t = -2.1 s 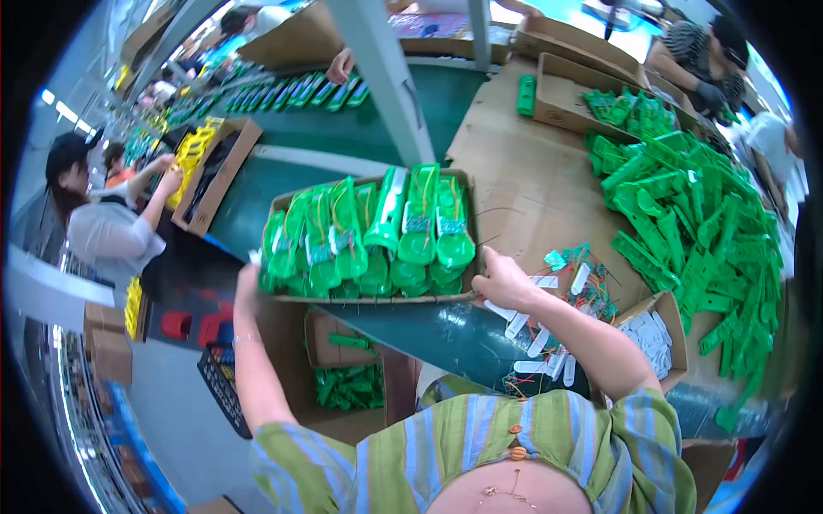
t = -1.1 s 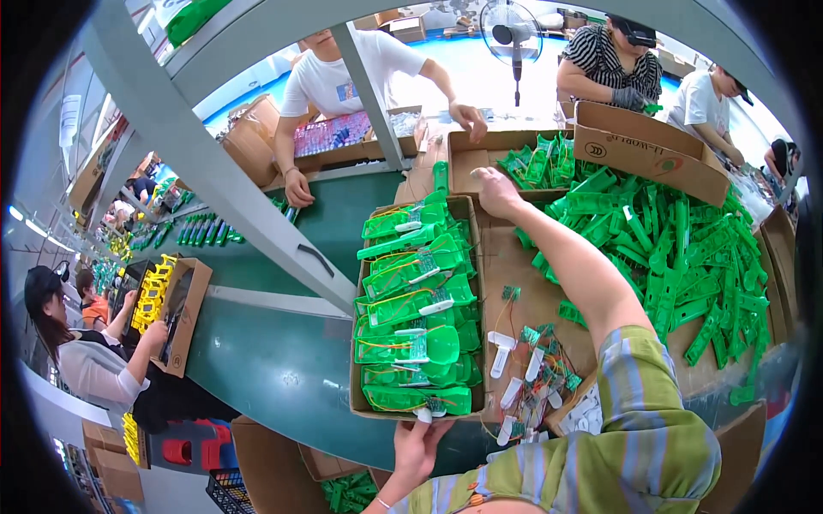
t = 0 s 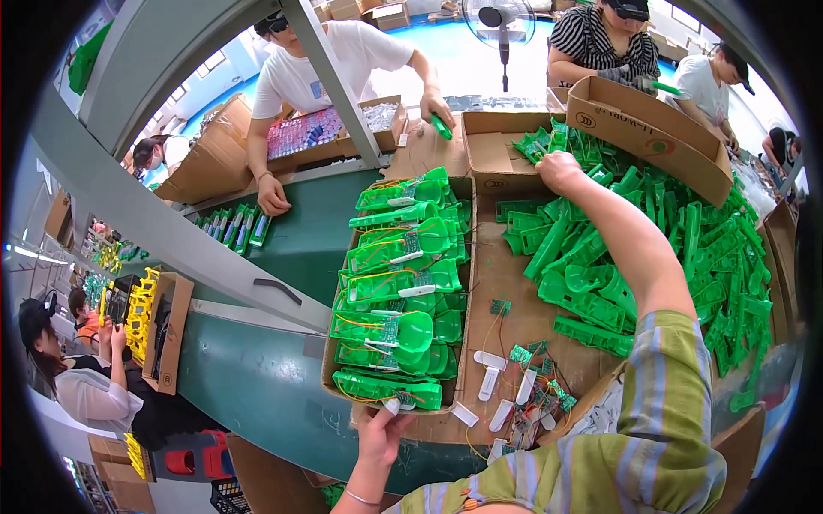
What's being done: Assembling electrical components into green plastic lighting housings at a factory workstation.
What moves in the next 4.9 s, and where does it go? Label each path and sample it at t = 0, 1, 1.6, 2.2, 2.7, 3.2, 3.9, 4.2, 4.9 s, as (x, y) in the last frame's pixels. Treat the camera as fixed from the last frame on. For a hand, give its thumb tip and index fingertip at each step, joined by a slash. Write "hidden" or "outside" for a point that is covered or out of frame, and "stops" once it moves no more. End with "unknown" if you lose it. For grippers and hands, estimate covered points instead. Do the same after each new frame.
cardboard tray full of wired green housings: (400, 293) (421, 166) (438, 135) (430, 138) stops
empty cardboard tray: (649, 136) (649, 136) (649, 136) (638, 128) (639, 122) (617, 248) (299, 416) (316, 428) (316, 428)
bunch of green plastic housings: (592, 263) (592, 263) (592, 263) (592, 263) (592, 263) (592, 263) (592, 263) (592, 263) (610, 276)
left hand: (394, 403)/(389, 387) (416, 212)/(416, 212) (396, 175)/(399, 184) outside unknown
right hand: (551, 174)/(550, 175) (606, 166)/(603, 160) (609, 182)/(604, 178) (648, 138)/(650, 129) (679, 154)/(682, 141) (729, 343)/(734, 336) (629, 357)/(632, 337) (704, 317)/(711, 307) (722, 299)/(737, 287)

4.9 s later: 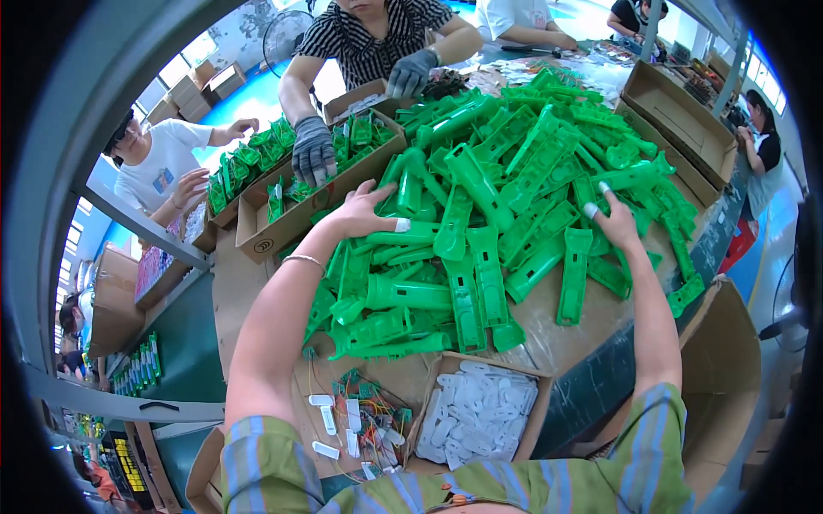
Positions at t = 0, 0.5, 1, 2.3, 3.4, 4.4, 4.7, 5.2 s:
empty cardboard tray: (682, 116) (682, 116) (682, 116) (682, 116) (682, 116) (713, 137) (745, 207) (698, 242)
empty cardboard tray: (669, 148) (669, 148) (669, 148) (669, 148) (669, 148) (683, 149) (705, 221) (654, 273)
bunch of green plastic housings: (444, 257) (393, 324) (341, 354) (299, 338) stops
left hand: (402, 226)/(390, 175) (322, 291)/(330, 272) (241, 342)/(232, 317) (360, 417)/(323, 392) (580, 375)/(606, 341) (586, 373)/(600, 345) (590, 374)/(603, 351) (507, 458)/(540, 438)
right hand: (595, 210)/(613, 185) (488, 266)/(460, 226) (339, 293)/(300, 268) (373, 361)/(361, 348) (664, 202)/(672, 190) (713, 197)/(717, 188) (727, 300)/(733, 288) (709, 311)/(715, 307)

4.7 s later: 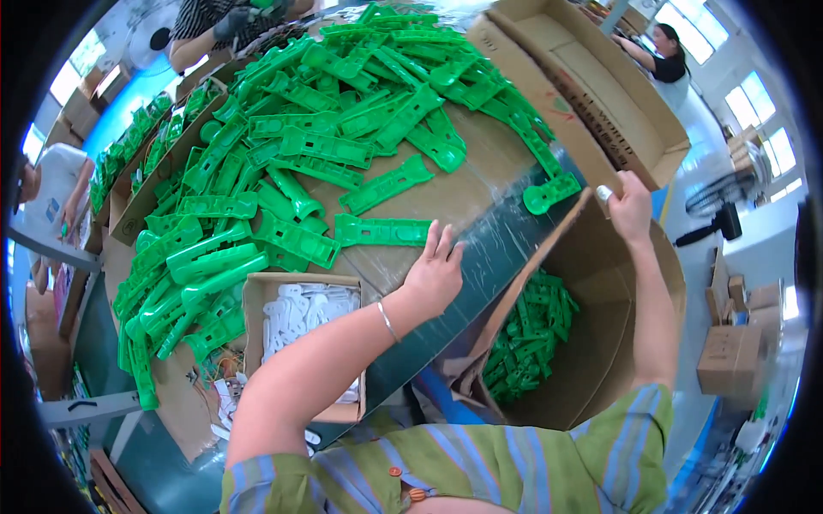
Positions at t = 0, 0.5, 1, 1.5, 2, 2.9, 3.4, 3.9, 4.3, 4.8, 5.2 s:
empty cardboard tray: (598, 84) (545, 131) (183, 309) outside (156, 468) stops
empty cardboard tray: (550, 109) (506, 174) (508, 173) stops
green plastic housing: hidden hidden hidden hidden hidden (197, 275) (259, 435) (199, 399) (195, 406) (199, 409) (206, 417)
small white plastic piece: hidden hidden hidden hidden hidden hidden hidden hidden (324, 311) (256, 348) (219, 429)
left hand: (440, 287)/(449, 260) (321, 384)/(339, 355) outside outside (224, 497)/(198, 484) (230, 433)/(202, 412) (227, 423)/(208, 402) (226, 429)/(195, 389) (227, 435)/(188, 398) (225, 434)/(197, 398) (227, 446)/(201, 406)
right hand: (599, 187)/(605, 173) (583, 204)/(589, 199) (417, 325)/(370, 328) (237, 494)/(233, 492) (295, 459)/(262, 463) (226, 275)/(205, 260) (236, 413)/(237, 410) (327, 319)/(311, 309) (331, 299)/(326, 296) (257, 356)/(253, 348) (225, 436)/(223, 424)

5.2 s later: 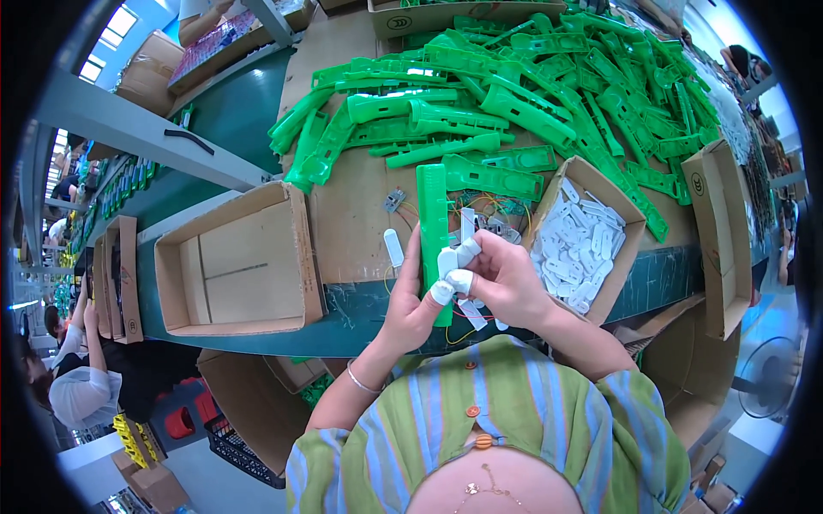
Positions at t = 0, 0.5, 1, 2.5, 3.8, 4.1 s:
green plastic housing: (435, 242) (417, 251) (398, 238) (388, 220) (400, 203) (405, 211)
small white plastic piece: (447, 263) (438, 274) (416, 268) (370, 254) (385, 244) (392, 244)
left hand: (449, 287)/(421, 227) (433, 299)/(402, 236) (422, 289)/(378, 222) (370, 255)/(404, 224) (378, 255)/(402, 220) (381, 251)/(403, 223)
right hand: (453, 275)/(457, 261) (441, 285)/(445, 273) (428, 271)/(423, 261) (432, 261)/(425, 248) (432, 276)/(419, 250) (433, 271)/(420, 247)

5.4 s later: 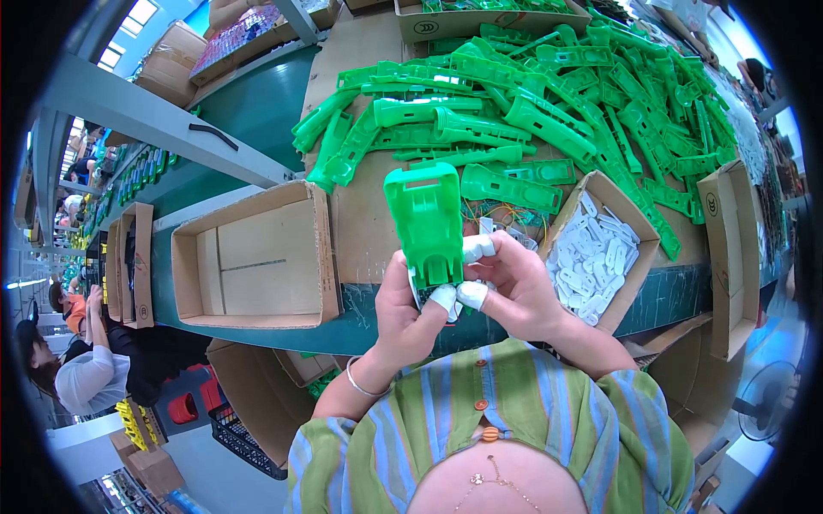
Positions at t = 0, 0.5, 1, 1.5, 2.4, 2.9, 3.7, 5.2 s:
green plastic housing: (430, 229) (454, 219) (479, 275) (394, 208) (400, 234) (433, 253) (448, 289) (269, 266)
small white plastic piece: (414, 285) (430, 283) (411, 266) (390, 247) (387, 254) (423, 282) (420, 311) (261, 279)
small circuit board with wires: (440, 290) (451, 282) (431, 268) (411, 252) (402, 264) (436, 292) (437, 323) (271, 277)
green plastic housing: hidden hidden hidden hidden hidden hidden (500, 187) (437, 209)
left hand: (446, 287)/(439, 246) (456, 300)/(446, 242) (459, 312)/(455, 262) (410, 270)/(425, 226) (403, 277)/(405, 238) (436, 307)/(430, 250) (434, 343)/(434, 272) (453, 267)/(414, 203)
right hand: (464, 291)/(458, 254) (467, 287)/(467, 231) (456, 310)/(470, 248) (447, 330)/(422, 287) (487, 218)/(494, 201) (470, 218)/(454, 207) (469, 252)/(454, 221) (594, 242)/(589, 236)

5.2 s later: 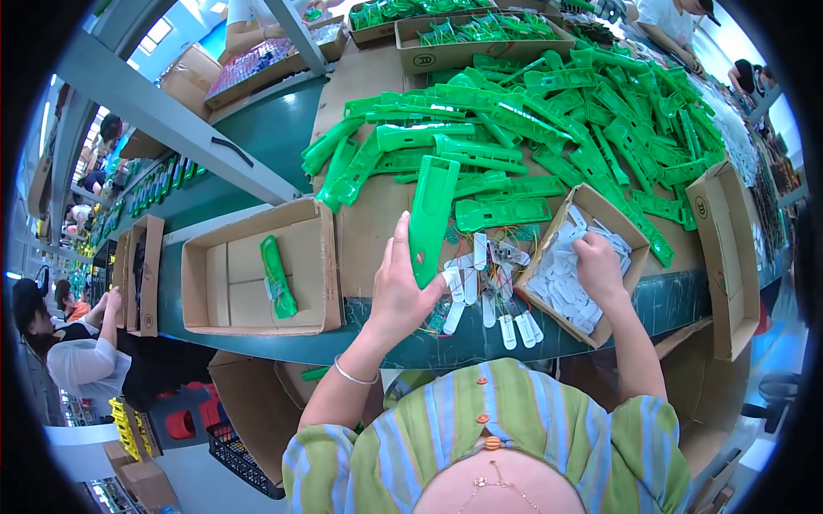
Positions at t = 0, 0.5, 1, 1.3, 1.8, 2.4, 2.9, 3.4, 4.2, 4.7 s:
green plastic housing: (431, 218) (456, 254) (433, 271) (346, 264) (346, 290) (304, 318) (357, 285) (370, 274) (396, 256) (404, 250)
small white plastic piece: hidden (490, 278) (445, 301) (359, 284) (364, 306) (338, 344) (363, 299) (378, 297) (386, 283) (399, 287)
small circuit board with wires: hidden hidden hidden (452, 235) (432, 327) (391, 303) (432, 289) (446, 282) (402, 283) (412, 289)
left hand: (448, 276)/(412, 217) (459, 293)/(441, 240) (453, 320)/(417, 257) (363, 292)/(362, 259) (366, 313)/(361, 284) (348, 340)/(329, 303) (364, 307)/(389, 272) (377, 300)/(401, 266) (379, 290)/(394, 262) (393, 295)/(405, 265)
right hand: (585, 255)/(580, 249) (493, 291)/(489, 280) (456, 307)/(457, 311) (467, 238)/(462, 233) (458, 326)/(447, 322) (407, 318)/(400, 310) (443, 296)/(434, 274) (443, 293)/(436, 277) (425, 291)/(411, 278) (434, 310)/(428, 291)

